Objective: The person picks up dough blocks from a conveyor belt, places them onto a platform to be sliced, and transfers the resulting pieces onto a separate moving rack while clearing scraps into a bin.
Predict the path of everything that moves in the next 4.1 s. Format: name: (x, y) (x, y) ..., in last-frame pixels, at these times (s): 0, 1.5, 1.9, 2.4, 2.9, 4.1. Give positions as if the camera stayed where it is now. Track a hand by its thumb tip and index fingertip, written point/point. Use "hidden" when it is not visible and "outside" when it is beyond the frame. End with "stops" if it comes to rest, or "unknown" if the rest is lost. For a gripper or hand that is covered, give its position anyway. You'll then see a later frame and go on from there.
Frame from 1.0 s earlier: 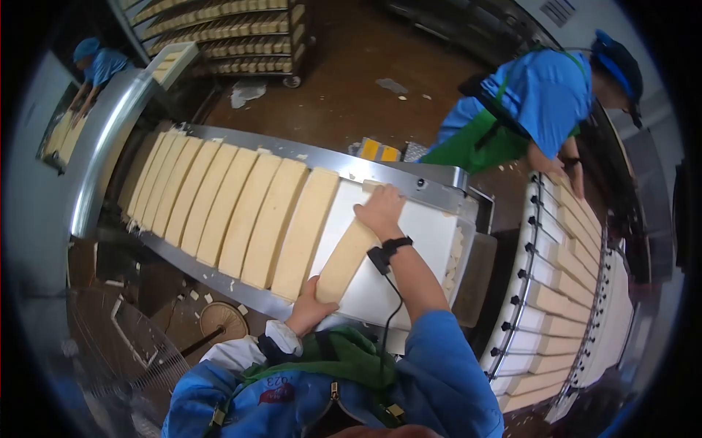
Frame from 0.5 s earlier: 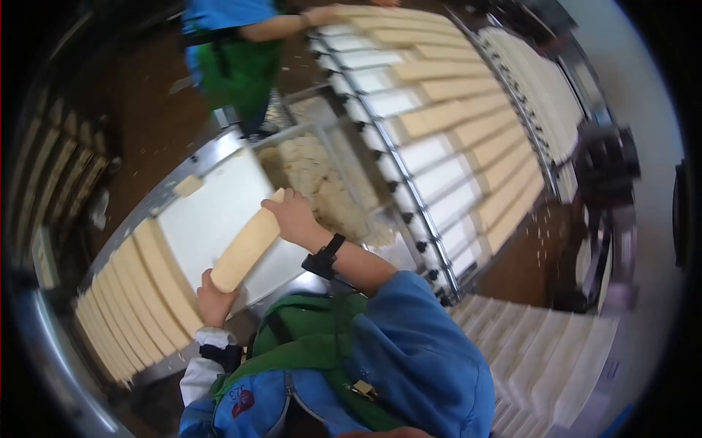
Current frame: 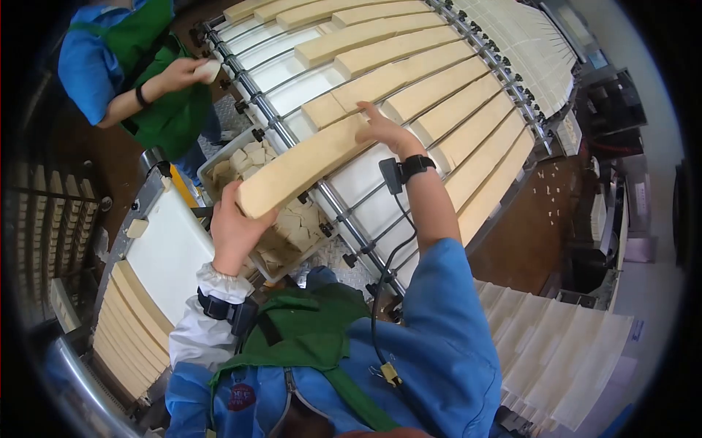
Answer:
long pale dough block: (305, 164) (362, 108) stops
long pale dough block: (132, 314) (132, 314) (132, 314) (132, 314) (152, 253) (278, 179)
left hand: (269, 212)/(238, 182) (238, 233)/(226, 222) (265, 262)/(262, 249) (187, 278)/(174, 274) (173, 286)/(167, 281) (245, 221)/(232, 192)
right hand: (352, 135)/(353, 109) (421, 238)/(441, 201) (410, 224)/(447, 200) (178, 242)/(164, 227) (131, 234)/(124, 217) (325, 164)/(318, 140)

